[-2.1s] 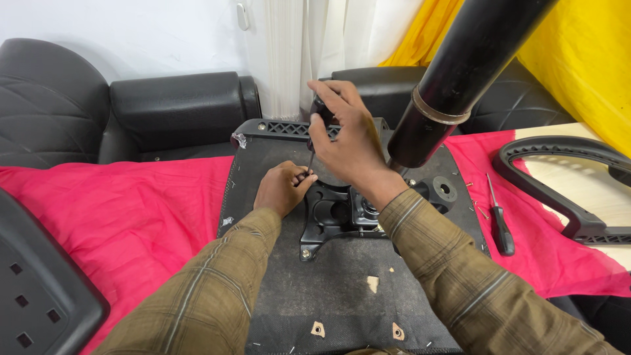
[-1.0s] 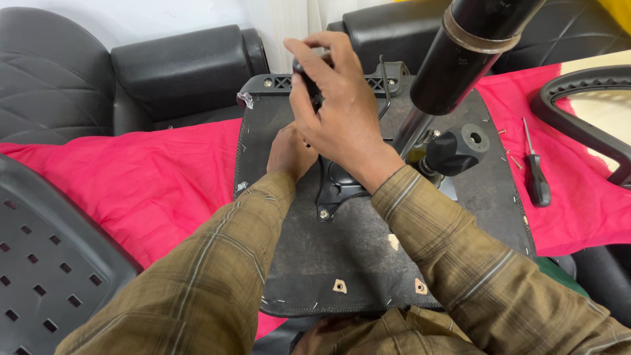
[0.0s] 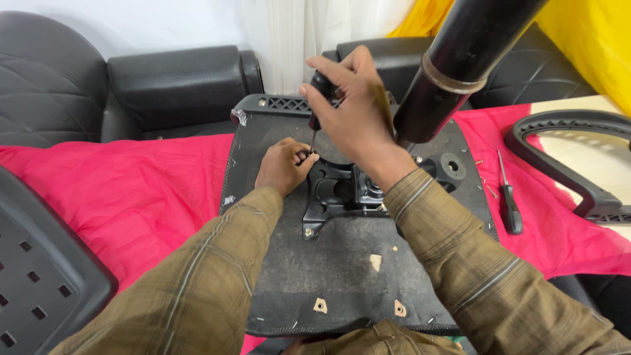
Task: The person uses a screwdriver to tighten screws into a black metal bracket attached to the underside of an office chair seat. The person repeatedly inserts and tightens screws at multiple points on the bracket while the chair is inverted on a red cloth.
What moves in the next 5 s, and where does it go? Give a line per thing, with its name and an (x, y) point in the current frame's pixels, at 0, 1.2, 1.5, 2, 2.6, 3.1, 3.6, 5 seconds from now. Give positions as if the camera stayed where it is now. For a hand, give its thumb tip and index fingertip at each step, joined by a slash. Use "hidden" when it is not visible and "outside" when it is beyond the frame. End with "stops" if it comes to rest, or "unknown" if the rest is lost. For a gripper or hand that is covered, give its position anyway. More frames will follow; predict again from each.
left hand: (316, 157)/(310, 151) (329, 123)/(321, 104) (325, 123)/(318, 101) (328, 121)/(320, 96) (327, 117)/(320, 97) (316, 113)/(312, 96) (317, 111)/(309, 92) (320, 119)/(308, 107)
right hand: (308, 93)/(313, 66) (313, 95)/(313, 64) (319, 94)/(317, 45) (323, 93)/(318, 52) (318, 98)/(316, 62) (323, 96)/(313, 57) (314, 94)/(310, 54) (302, 94)/(309, 71)

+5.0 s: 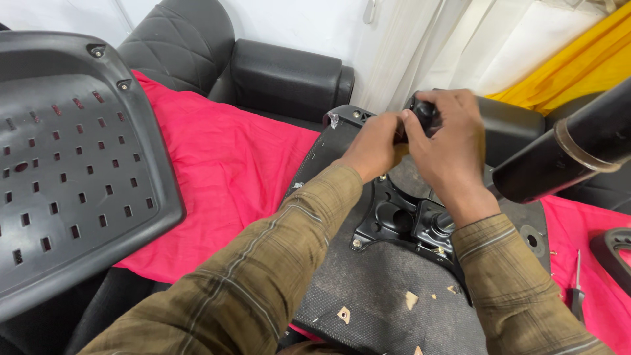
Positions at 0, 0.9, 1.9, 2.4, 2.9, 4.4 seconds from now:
black-handled screwdriver: (414, 123) (417, 125) (407, 126) (408, 128) (408, 141) (408, 135)
left hand: (409, 143)/(403, 129) (412, 146)/(414, 128) (407, 146)/(418, 119) (412, 148)/(416, 130) (393, 174)/(394, 165) (387, 178)/(383, 174)
right hand: (408, 114)/(423, 97) (413, 116)/(421, 95) (411, 121)/(414, 92) (407, 119)/(409, 91) (406, 123)/(417, 103) (412, 127)/(419, 90)

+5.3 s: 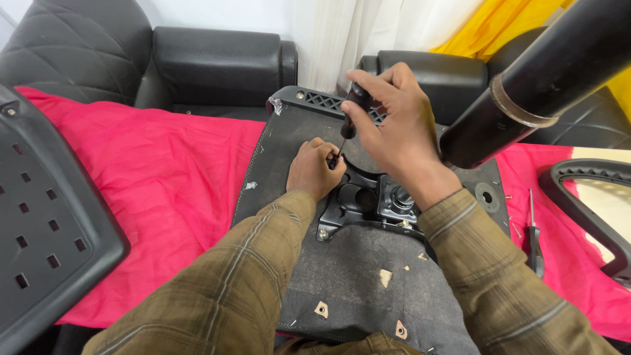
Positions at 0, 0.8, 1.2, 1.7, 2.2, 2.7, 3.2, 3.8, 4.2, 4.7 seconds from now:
right hand: (349, 109)/(351, 76) (373, 93)/(373, 60) (348, 85)/(357, 65) (349, 78)/(348, 61) (360, 83)/(351, 58) (344, 78)/(352, 62) (359, 82)/(353, 58) (341, 103)/(347, 79) (348, 101)/(351, 79) (357, 91)/(360, 65)

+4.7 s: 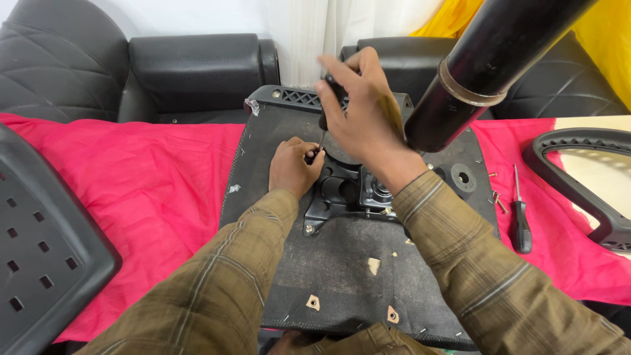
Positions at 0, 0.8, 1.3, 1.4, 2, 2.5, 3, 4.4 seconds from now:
left hand: (321, 153)/(318, 148) (310, 160)/(319, 151) (309, 161)/(318, 151) (314, 157)/(318, 151) (323, 155)/(318, 152) stops
right hand: (323, 87)/(324, 60) (332, 85)/(329, 54) (321, 91)/(323, 71) (320, 91)/(324, 71) (332, 89)/(323, 54) (317, 87)/(316, 55) (315, 92)/(323, 73) (319, 105)/(333, 86)

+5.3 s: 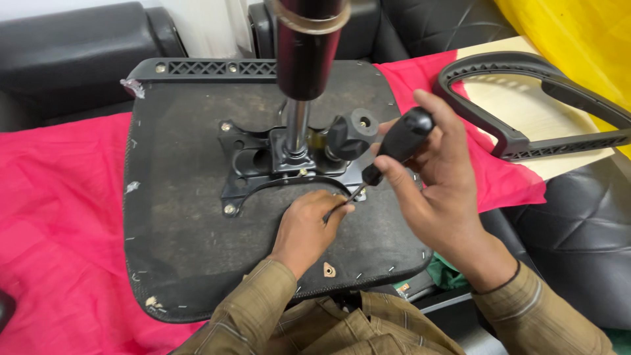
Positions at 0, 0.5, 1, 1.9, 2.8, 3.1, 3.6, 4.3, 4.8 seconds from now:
black-handled screwdriver: (386, 156) (441, 198) (413, 207) (412, 71) (400, 72) (398, 74) (402, 76) (395, 78) (388, 79)
left hand: (352, 209)/(344, 200) (328, 82)/(306, 92) (294, 63)/(273, 73) (335, 122)/(336, 106) (339, 133)/(336, 121) (340, 133)/(336, 121) (339, 131)/(334, 123) (337, 131)/(333, 124) (342, 131)/(335, 125)
right hand: (381, 164)/(421, 96) (406, 193)/(435, 204) (400, 221)/(421, 220) (417, 50)/(420, 32) (402, 58)/(406, 13) (397, 59)/(398, 26) (404, 58)/(399, 24) (398, 64)/(387, 28) (385, 63)/(384, 30)

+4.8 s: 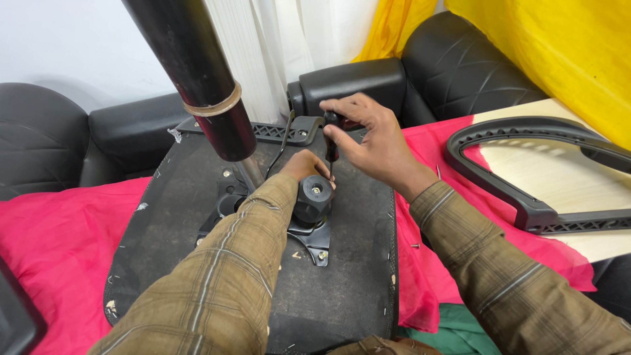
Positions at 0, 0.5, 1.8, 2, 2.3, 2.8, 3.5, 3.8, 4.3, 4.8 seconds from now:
left hand: (331, 186)/(326, 180) (331, 185)/(328, 178) (329, 186)/(327, 179) (330, 185)/(328, 179) (326, 183)/(326, 179) (326, 184)/(328, 178) (326, 183)/(326, 179) (325, 184)/(326, 179) (327, 186)/(327, 178) (327, 168)/(335, 161)
right hand: (328, 130)/(323, 106) (329, 128)/(327, 105) (340, 124)/(334, 104) (338, 123)/(336, 103) (337, 126)/(332, 104) (330, 127)/(331, 106) (326, 134)/(323, 111) (334, 131)/(328, 108) (331, 131)/(330, 110) (323, 128)/(328, 113)

